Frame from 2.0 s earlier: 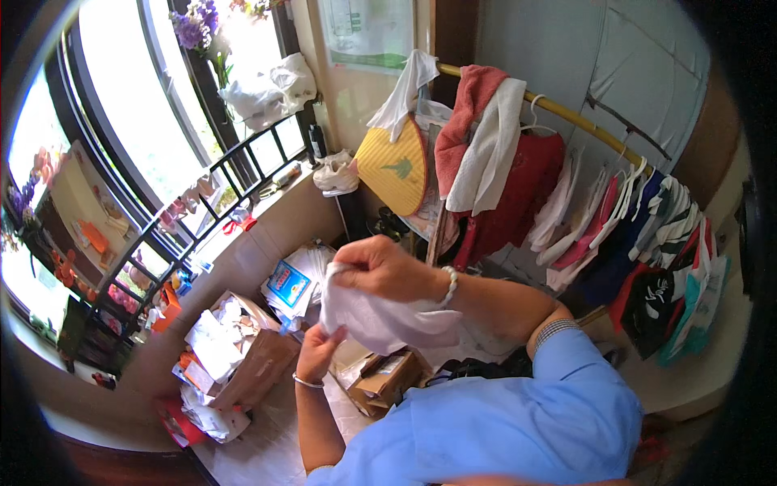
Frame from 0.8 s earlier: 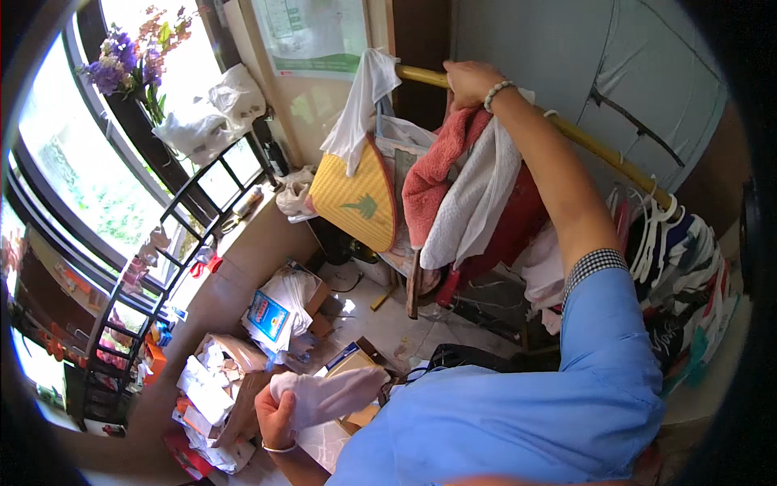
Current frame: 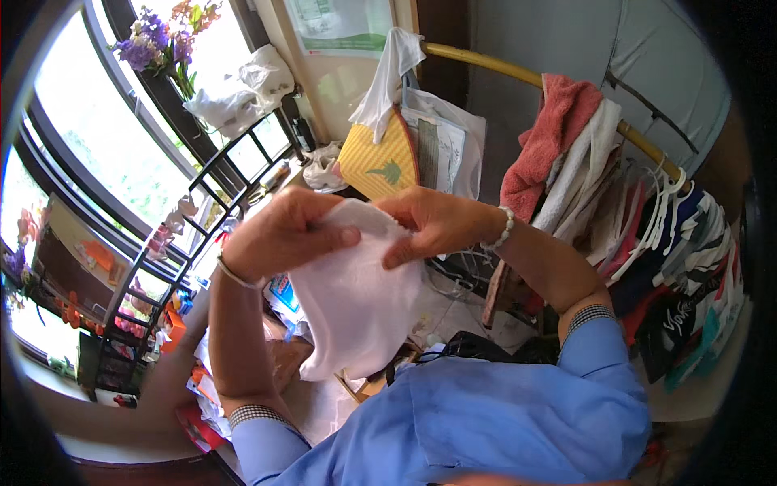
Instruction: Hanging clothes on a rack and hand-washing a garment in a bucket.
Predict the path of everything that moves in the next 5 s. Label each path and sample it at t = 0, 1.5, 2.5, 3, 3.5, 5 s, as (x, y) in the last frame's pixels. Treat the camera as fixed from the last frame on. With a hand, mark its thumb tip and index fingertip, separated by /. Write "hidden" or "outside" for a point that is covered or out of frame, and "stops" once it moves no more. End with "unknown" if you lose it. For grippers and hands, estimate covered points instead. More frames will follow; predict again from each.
pale pinkish-white towel: (354, 292) (515, 233) (443, 92) (434, 117) (402, 104) (402, 104)
coral fluffy towel: (543, 146) (543, 146) (543, 146) (543, 146) (548, 140) (437, 109)
white textured towel: (580, 170) (580, 170) (580, 170) (580, 170) (580, 170) (496, 120)
left hand: (357, 240)/(364, 229) (382, 323)/(390, 316) (381, 24)/outside (378, 71)/(375, 72) (407, 74)/(404, 73) (429, 93)/(440, 106)
right hand: (398, 269)/(351, 223) (590, 182)/(570, 135) (550, 3)/outside (510, 88)/(507, 85) (580, 96)/(576, 79) (504, 79)/(521, 70)

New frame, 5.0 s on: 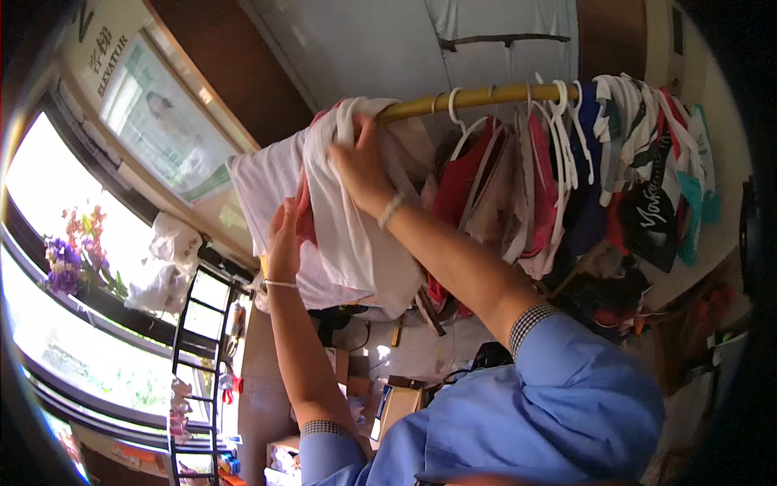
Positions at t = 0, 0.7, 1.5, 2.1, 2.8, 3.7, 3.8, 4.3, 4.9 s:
coral fluffy towel: (305, 207) (361, 268) (335, 259) stops
white textured towel: (346, 194) (371, 192) (352, 193) stops
black top with plaid sleeves: (431, 255) (461, 230) (462, 221) (427, 250) (437, 305) (507, 291) (529, 270) (544, 251) (535, 174)
red garment on white hanger: (459, 182) (490, 184) (499, 188) (467, 225) (459, 230) (534, 232) (557, 232) (564, 227) (545, 247)
off-white cloth on grey hanger: (522, 200) (522, 200) (522, 200) (522, 200) (522, 200) (522, 200) (522, 200) (522, 200) (549, 198)
beige-pink cloth on hanger: (492, 207) (492, 207) (492, 207) (512, 222) (490, 200) (525, 205) (536, 204) (540, 174) (541, 187)
bright pink cloth on hanger: (541, 176) (541, 176) (541, 176) (541, 176) (550, 207) (574, 203) (579, 206) (580, 172) (559, 155)
left hand: (286, 202)/(306, 201) (334, 149)/(343, 116) (505, 245)/(468, 208) (427, 240)/(421, 218) (428, 229)/(416, 204) (499, 229)/(497, 196) (521, 224)/(517, 192) (528, 222)/(514, 196) (535, 215)/(502, 173)
right hand: (335, 144)/(348, 120) (462, 179)/(481, 144) (493, 182)/(500, 175) (501, 170)/(517, 155) (540, 279)/(546, 263) (580, 216)/(583, 218) (581, 217)/(583, 218) (573, 219)/(576, 202) (542, 202)/(556, 195)

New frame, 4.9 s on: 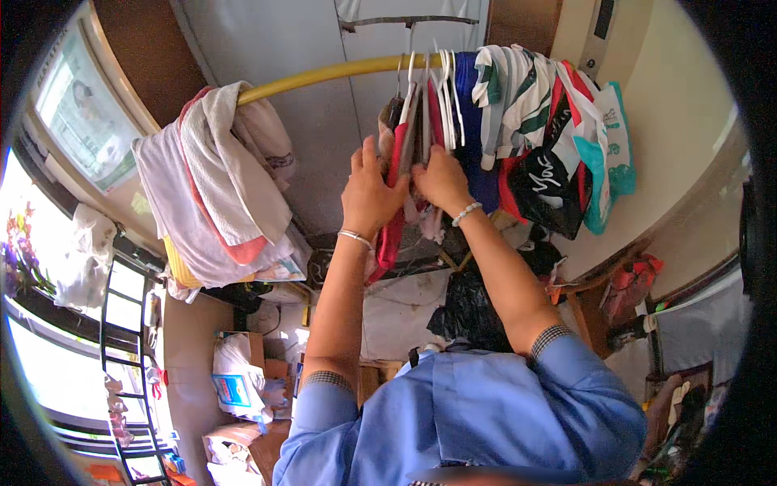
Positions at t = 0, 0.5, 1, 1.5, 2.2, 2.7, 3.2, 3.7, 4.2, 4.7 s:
black top with plaid sleeves: (386, 134) (336, 236) (333, 148) (403, 138) (421, 183) stops
red garment on white hanger: (392, 200) (356, 209) (359, 213) (434, 143) (436, 209) stops
off-white cloth on grey hanger: (425, 164) (422, 164) (439, 202) (399, 195) (305, 184) (311, 176) stops
beige-pink cloth on hanger: (413, 152) (375, 157) (377, 165) hidden hidden hidden hidden hidden hidden hidden
bright pink cloth on hanger: (435, 122) (435, 134) (407, 100) hidden hidden hidden hidden hidden hidden hidden
left hand: (404, 178)/(369, 140) (339, 173)/(331, 141) (349, 178)/(331, 157) (451, 181)/(423, 161) (347, 279)/(357, 276) (350, 342)/(353, 342) (371, 371)/(370, 376) (421, 382)/(418, 389) (548, 399)/(542, 402) (546, 389)/(540, 389)
right hand: (415, 168)/(432, 161) (441, 144)/(450, 160) (523, 204)/(520, 222) (424, 164)/(430, 190) (296, 177)/(310, 188) (339, 203)/(348, 200) (471, 357)/(475, 353) (513, 404)/(517, 398) (579, 464)/(583, 458) (628, 438)/(629, 434)

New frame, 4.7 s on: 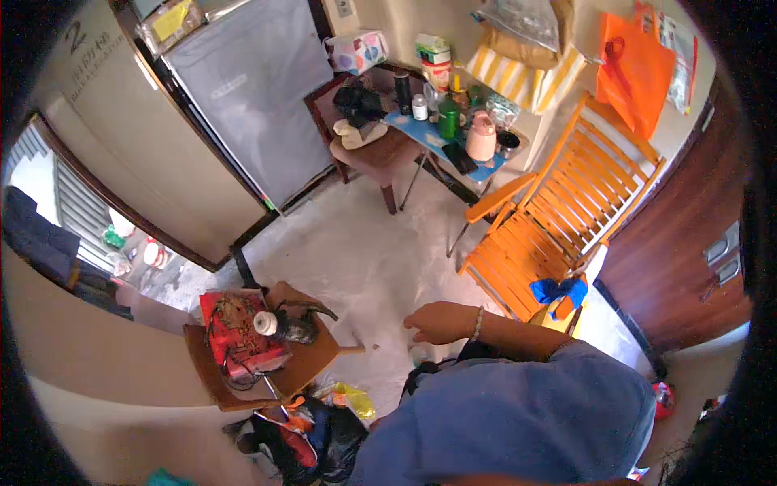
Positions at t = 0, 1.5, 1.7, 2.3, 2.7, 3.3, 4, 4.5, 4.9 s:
black top with plaid sleeves: hidden hidden hidden hidden hidden hidden outside outside (326, 439)
left hand: (389, 408)/(391, 414) (429, 461)/(421, 465) outside outside outside outside outside outside (415, 458)/(396, 446)
right hand: (417, 341)/(411, 328) outside outside unknown

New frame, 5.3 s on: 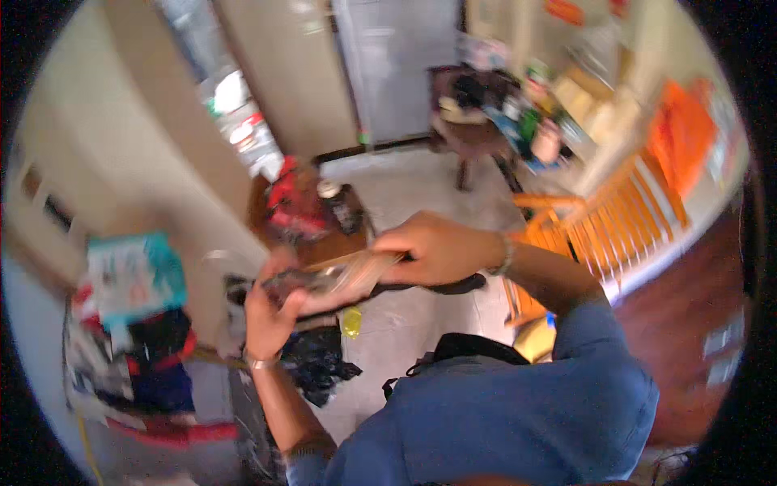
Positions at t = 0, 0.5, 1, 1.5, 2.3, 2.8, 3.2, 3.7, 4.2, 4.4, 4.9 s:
black top with plaid sleeves: (352, 279) (405, 336) (453, 269) (485, 227) (453, 94) (410, 75) (387, 61) (349, 80) (367, 22) (381, 20) (374, 14)
clear hanger with metal hook: (310, 279) (318, 288) (391, 231) (362, 161) (422, 105) (375, 54) (378, 62) (344, 75) (366, 18) (372, 11) (368, 2)
grey fabric wardrobe flap: (388, 67) (388, 67) (388, 67) (388, 67) (388, 67) (388, 67) (388, 67) (388, 67) (377, 40) (390, 40) (387, 20)
left hand: (308, 296)/(284, 262) (321, 311)/(317, 309) (393, 237)/(394, 238) (370, 147)/(377, 155) (448, 113)/(423, 104) (394, 58)/(388, 57) (395, 66)/(380, 58) (356, 74)/(352, 75) (378, 21)/(377, 21) (388, 17)/(388, 17) (378, 4)/(378, 2)
right hand: (389, 280)/(382, 262) (461, 336)/(436, 299) (529, 240)/(535, 240) (502, 192)/(493, 183) (460, 59)/(461, 55) (419, 68)/(412, 57) (383, 52)/(385, 48) (403, 3)/(402, 3) (398, 2)/(400, 1) stops

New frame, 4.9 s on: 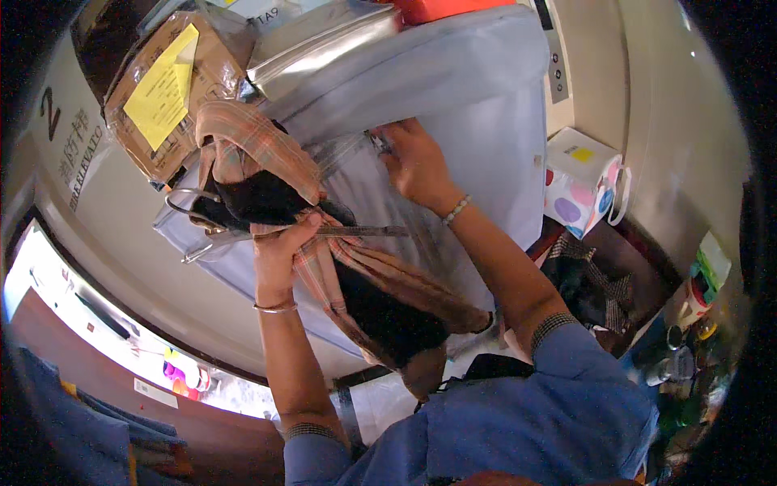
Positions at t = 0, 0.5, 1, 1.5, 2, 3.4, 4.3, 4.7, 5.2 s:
black top with plaid sleeves: (322, 249) (311, 244) (312, 270) (359, 366) (369, 333) (411, 382) (411, 377) (399, 394) (404, 421)
clear hanger with metal hook: (273, 231) (258, 233) (268, 273) (324, 377) (352, 349) (367, 387) (402, 385) (407, 398) (401, 428)
grey fabric wardrobe flap: (370, 200) (362, 205) (361, 227) (342, 280) (318, 281) (305, 310) stops
cartoon tote bag with blue handles: hidden hidden hidden hidden hidden (397, 315) (394, 229) (402, 224) (448, 182)
left hand: (312, 220)/(311, 204) (307, 223)/(299, 207) (317, 260)/(314, 248) (358, 356)/(354, 350) (392, 337)/(385, 325) (387, 372)/(393, 365) (415, 375)/(422, 372) (407, 392)/(412, 387) (407, 416)/(415, 412)
right hand: (390, 152)/(380, 131) (387, 149)/(390, 143) (431, 235)/(434, 232) (390, 148)/(401, 144) (365, 139)/(372, 138) (426, 311)/(390, 288) (396, 190)/(395, 185) (317, 171)/(320, 162) (321, 184)/(323, 176)

